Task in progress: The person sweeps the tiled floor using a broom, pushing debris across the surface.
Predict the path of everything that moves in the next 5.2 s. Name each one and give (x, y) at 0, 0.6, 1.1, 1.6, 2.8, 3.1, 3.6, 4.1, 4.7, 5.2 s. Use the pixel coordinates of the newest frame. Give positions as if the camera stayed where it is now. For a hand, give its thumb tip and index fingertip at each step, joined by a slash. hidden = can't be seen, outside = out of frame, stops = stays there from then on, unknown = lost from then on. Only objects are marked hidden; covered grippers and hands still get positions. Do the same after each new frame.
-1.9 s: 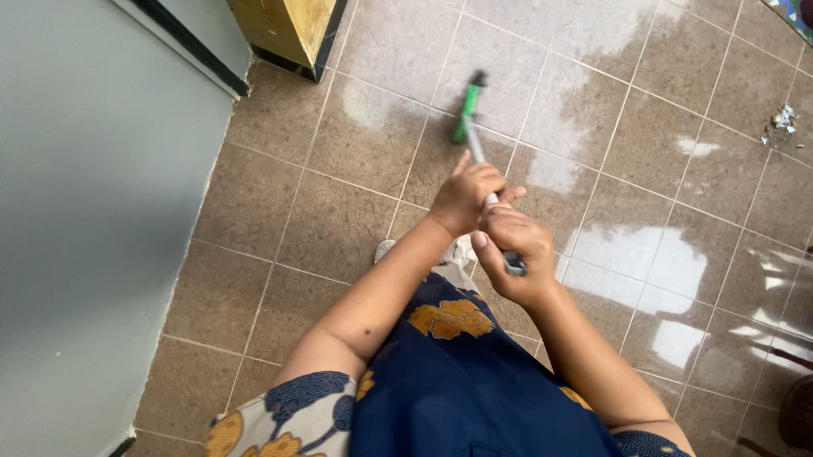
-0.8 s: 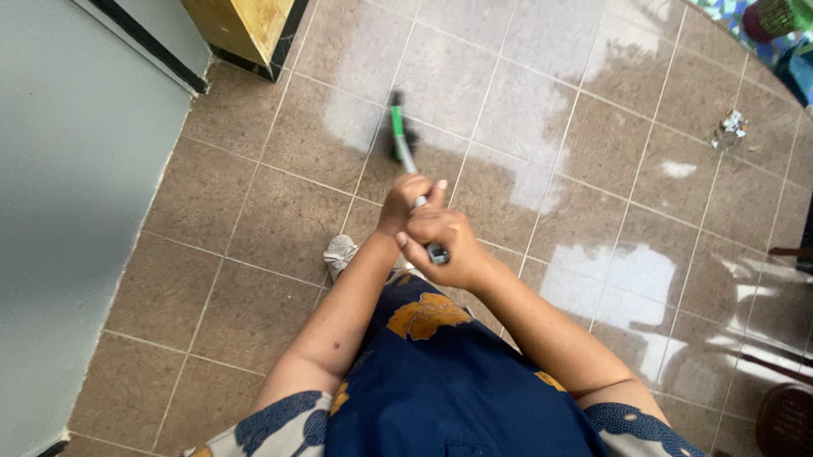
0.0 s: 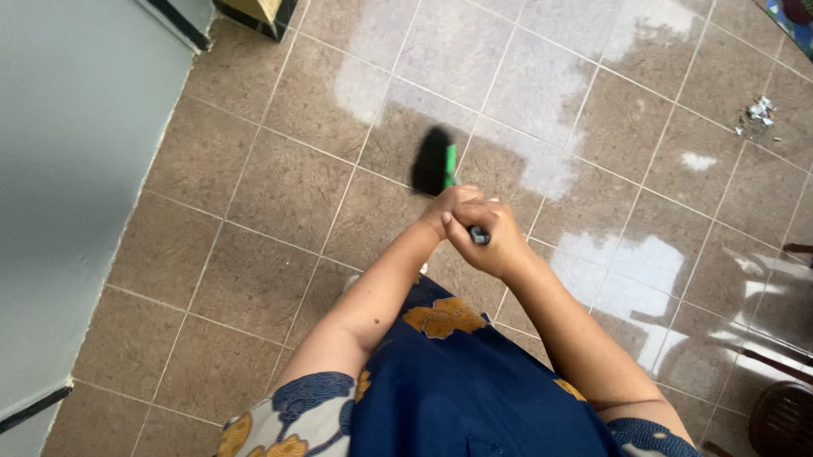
green broom with black bristles and grey handle: (451, 179) (189, 223) (264, 271) (222, 285) (356, 327) (341, 346) (451, 331) (195, 330) (260, 281) (90, 331)
left hand: (484, 211)/(478, 211) (297, 235)/(278, 236) (345, 279)/(337, 283) (303, 290)/(308, 293) (395, 336)/(399, 336) (403, 344)/(383, 342) (455, 343)/(451, 339) (267, 309)/(268, 300) (305, 285)/(310, 294) (190, 305)/(193, 303)
right hand: (449, 219)/(461, 233) (273, 298)/(288, 307) (316, 309)/(322, 327) (225, 409)/(239, 423) outside (396, 438)/(412, 441) (399, 448)/(419, 455) (259, 433)/(284, 435) (250, 378)/(269, 390) (145, 406)/(177, 406)

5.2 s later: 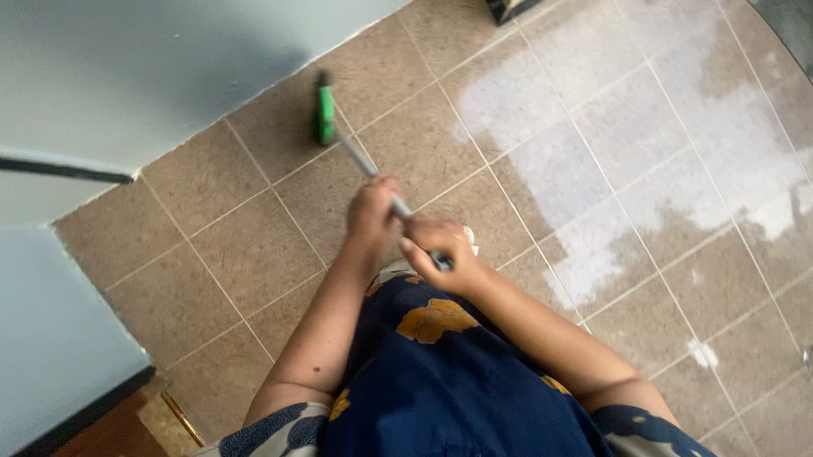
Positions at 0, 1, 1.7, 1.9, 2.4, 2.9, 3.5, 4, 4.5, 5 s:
green broom with black bristles and grey handle: (356, 152) (561, 83) (583, 80) (503, 114) (587, 120) (549, 109) (727, 133) (630, 171) (791, 210) (717, 215)
left hand: (399, 185)/(402, 185) (550, 148)/(553, 145) (572, 146)/(567, 141) (528, 160)/(518, 161) (561, 162)/(555, 168) (560, 155)/(551, 157) (678, 180)/(675, 178) (631, 212)/(621, 213) (722, 253)/(715, 252) (676, 254)/(662, 249)
right hand: (405, 243)/(423, 261) (594, 140)/(596, 157) (594, 168)/(595, 195) (554, 170)/(554, 196) (545, 170)/(545, 195) (599, 159)/(599, 184) (697, 193)/(702, 216) (711, 216)/(705, 238) (772, 264)/(775, 288) (773, 241)/(762, 259)

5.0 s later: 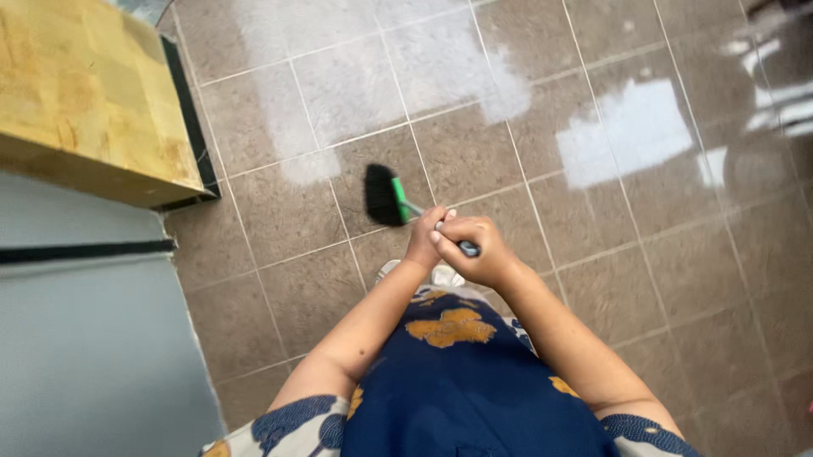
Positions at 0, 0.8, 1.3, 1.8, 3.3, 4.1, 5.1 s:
green broom with black bristles and grey handle: (413, 208) (566, 281) outside (575, 385) outside (680, 396) outside
left hand: (452, 212)/(444, 220) (567, 325)/(562, 318) outside (523, 437)/(528, 432) outside (623, 454)/(626, 451) outside
right hand: (434, 238)/(450, 249) (572, 346)/(560, 360) outside outside outside outside outside

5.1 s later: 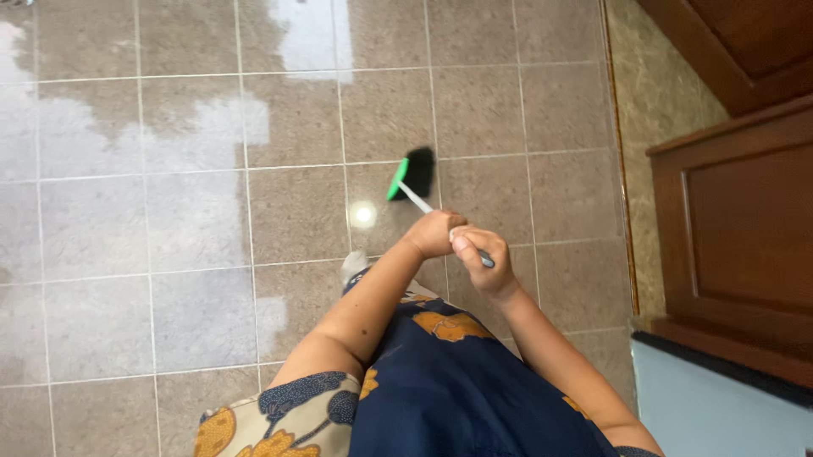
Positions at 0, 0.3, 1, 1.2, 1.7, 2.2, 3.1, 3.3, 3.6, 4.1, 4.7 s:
green broom with black bristles and grey handle: (417, 199) (379, 138) (450, 135) (377, 120) (360, 50) (490, 84) (550, 13) (602, 25) (535, 53) outside outside
left hand: (464, 241)/(461, 233) (463, 178)/(457, 178) (502, 187)/(494, 190) (443, 171)/(440, 169) (469, 111)/(475, 107) (539, 146)/(538, 146) (646, 68)/(636, 68) (651, 90)/(643, 89) (576, 110)/(574, 105) (549, 35)/(552, 31) outside
right hand: (464, 243)/(463, 255) (473, 185)/(459, 191) (500, 142)/(487, 153) (438, 134)/(431, 152) (509, 78)/(496, 113) (538, 94)/(526, 112) outside/(724, 49) (701, 29)/(683, 53) (613, 57)/(596, 64) outside outside

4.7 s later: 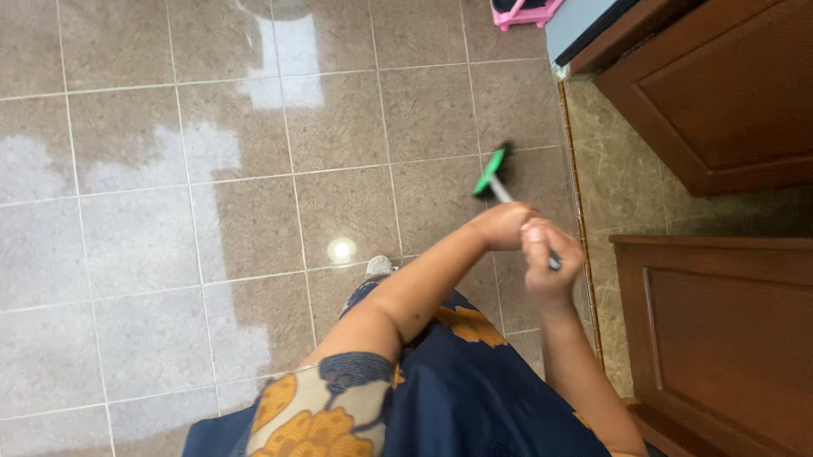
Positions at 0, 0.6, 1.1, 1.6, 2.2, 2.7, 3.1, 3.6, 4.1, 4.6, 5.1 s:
green broom with black bristles and grey handle: (500, 190) (327, 152) (520, 109) (427, 118) (570, 32) (525, 62) (416, 10) outside outside outside outside
left hand: (537, 241)/(538, 238) (430, 185)/(431, 181) (582, 169)/(578, 162) (494, 151)/(494, 146) (669, 69)/(653, 74) (568, 110)/(569, 104) (483, 62)/(484, 60) outside (455, 17)/(451, 16) outside outside
right hand: (539, 233)/(528, 239) (468, 181)/(464, 208) (615, 151)/(600, 183) (532, 123)/(522, 136) (781, 21)/(763, 63) (606, 63)/(600, 82) (531, 13)/(521, 32) outside outside outside outside

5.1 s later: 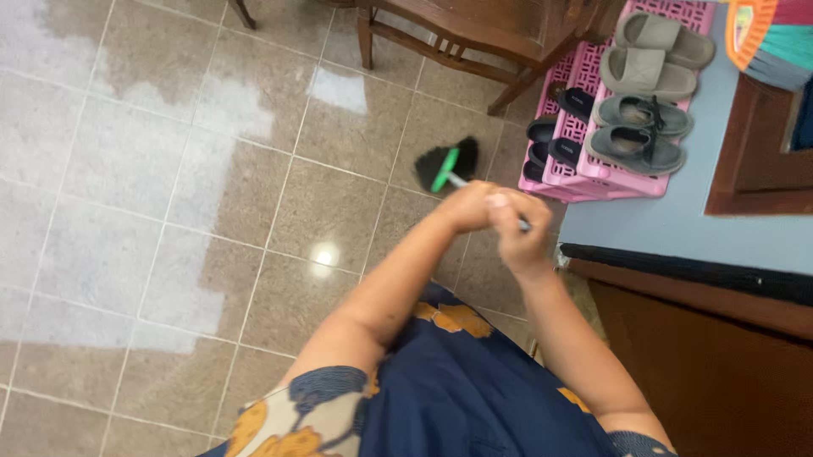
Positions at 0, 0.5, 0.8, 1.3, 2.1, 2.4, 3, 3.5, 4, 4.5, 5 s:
green broom with black bristles and grey handle: (457, 180) (349, 124) (404, 112) (341, 115) (298, 67) (278, 123) (170, 60) (261, 13) outside outside (142, 17)
left hand: (511, 213)/(508, 207) (435, 149)/(430, 149) (529, 164)/(531, 150) (412, 151)/(414, 148) (422, 99)/(413, 107) (365, 156)/(365, 151) (323, 71)/(320, 93) (355, 53)/(355, 48) outside (321, 6)/(317, 5) outside
right hand: (500, 200)/(494, 198) (453, 145)/(446, 165) (601, 149)/(589, 191) (386, 115)/(383, 138) (377, 69)/(385, 123) (305, 119)/(311, 148) (293, 50)/(305, 92) outside/(304, 21) outside outside outside

